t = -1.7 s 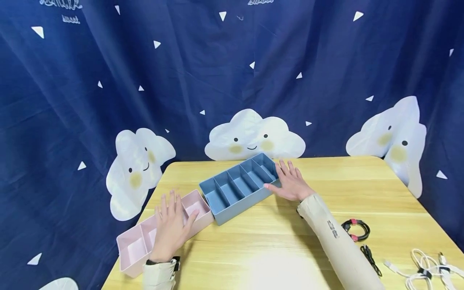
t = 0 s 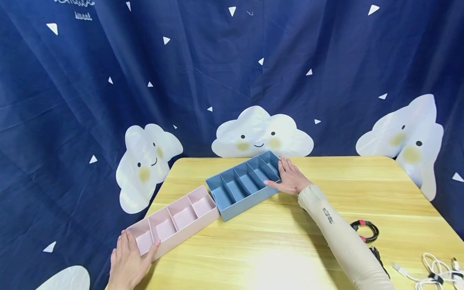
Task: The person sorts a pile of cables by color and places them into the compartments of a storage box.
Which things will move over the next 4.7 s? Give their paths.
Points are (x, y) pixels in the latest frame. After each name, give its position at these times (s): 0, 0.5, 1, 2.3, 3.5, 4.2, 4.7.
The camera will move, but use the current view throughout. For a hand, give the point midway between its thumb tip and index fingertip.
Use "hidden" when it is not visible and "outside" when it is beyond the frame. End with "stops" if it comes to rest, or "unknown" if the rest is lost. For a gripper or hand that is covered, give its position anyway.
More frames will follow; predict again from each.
pink four-compartment storage box: (174, 222) (174, 222) (175, 222) (183, 214) (200, 203) (209, 198) (215, 194)
blue five-compartment storage box: (246, 184) (245, 184) (246, 184) (255, 183) hidden (285, 182) hidden
left hand: (140, 239) (139, 239) (140, 239) (150, 226) (170, 208) (179, 199) (186, 194)
right hand: (272, 172) (273, 172) (273, 172) (283, 173) unknown

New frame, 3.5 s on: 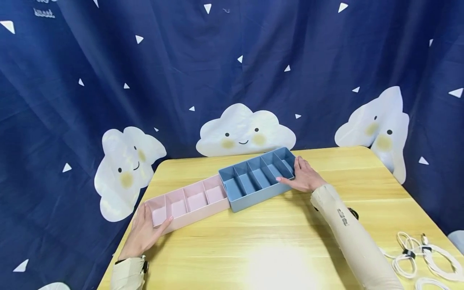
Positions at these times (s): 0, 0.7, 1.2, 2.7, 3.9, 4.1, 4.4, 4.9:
pink four-compartment storage box: (186, 204) (196, 198) (202, 194) (214, 188) (217, 188) stops
blue five-compartment storage box: hidden (269, 177) hidden (289, 178) (294, 180) stops
left hand: (155, 212) (165, 202) (172, 197) (184, 189) (188, 188) stops

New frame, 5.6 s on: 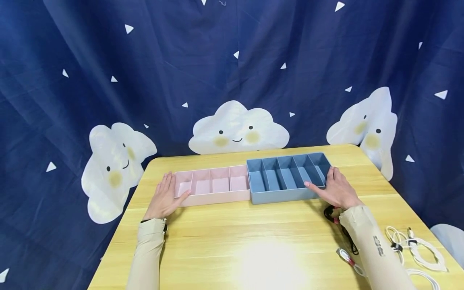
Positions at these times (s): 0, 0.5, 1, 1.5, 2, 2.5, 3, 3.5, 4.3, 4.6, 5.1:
right hand: (319, 176) (319, 176) (320, 174) (328, 174) (341, 183) (348, 190) (367, 199) (379, 212) (389, 236) (392, 242) (392, 248)

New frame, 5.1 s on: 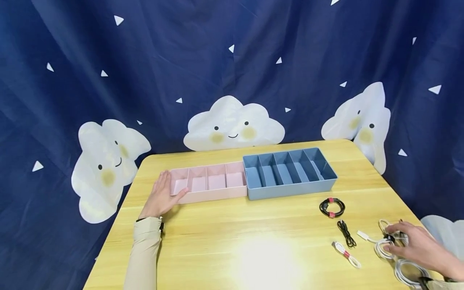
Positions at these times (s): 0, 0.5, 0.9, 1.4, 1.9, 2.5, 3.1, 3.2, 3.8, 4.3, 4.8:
white figure-eight cable with black tie: (388, 239) (386, 238) (381, 234) (379, 233) (377, 231) (368, 224) (355, 216) (353, 214) (340, 208) (330, 201) (322, 196)
right hand: (385, 241) (381, 239) (378, 237) (376, 235) (374, 231) (366, 224) (351, 215) (349, 214) (336, 206) (327, 198) (320, 195)

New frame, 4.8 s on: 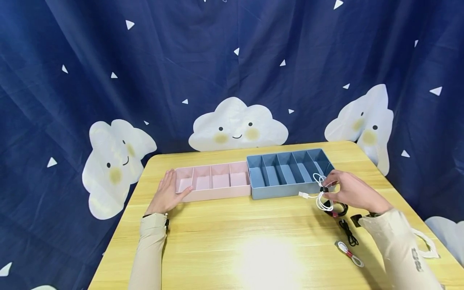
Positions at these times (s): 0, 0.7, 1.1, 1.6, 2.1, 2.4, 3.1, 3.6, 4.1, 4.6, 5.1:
white figure-eight cable with black tie: (324, 190) (313, 183) (306, 180) (300, 176) (294, 172) (292, 171) (283, 168) (276, 166) (267, 164) (259, 163) (252, 164)
right hand: (323, 194) (311, 187) (305, 183) (299, 179) (293, 175) (291, 174) (281, 171) (274, 169) (266, 166) (258, 166) (251, 166)

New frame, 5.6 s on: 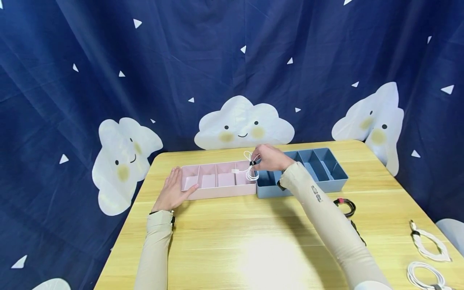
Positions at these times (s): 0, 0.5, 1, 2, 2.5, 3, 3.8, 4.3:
white figure-eight cable with black tie: (252, 164) (249, 166) (246, 167) (242, 171) (241, 175) stops
right hand: (250, 167) (246, 168) (244, 170) (240, 176) (244, 178) (242, 174) (256, 167) (285, 169)

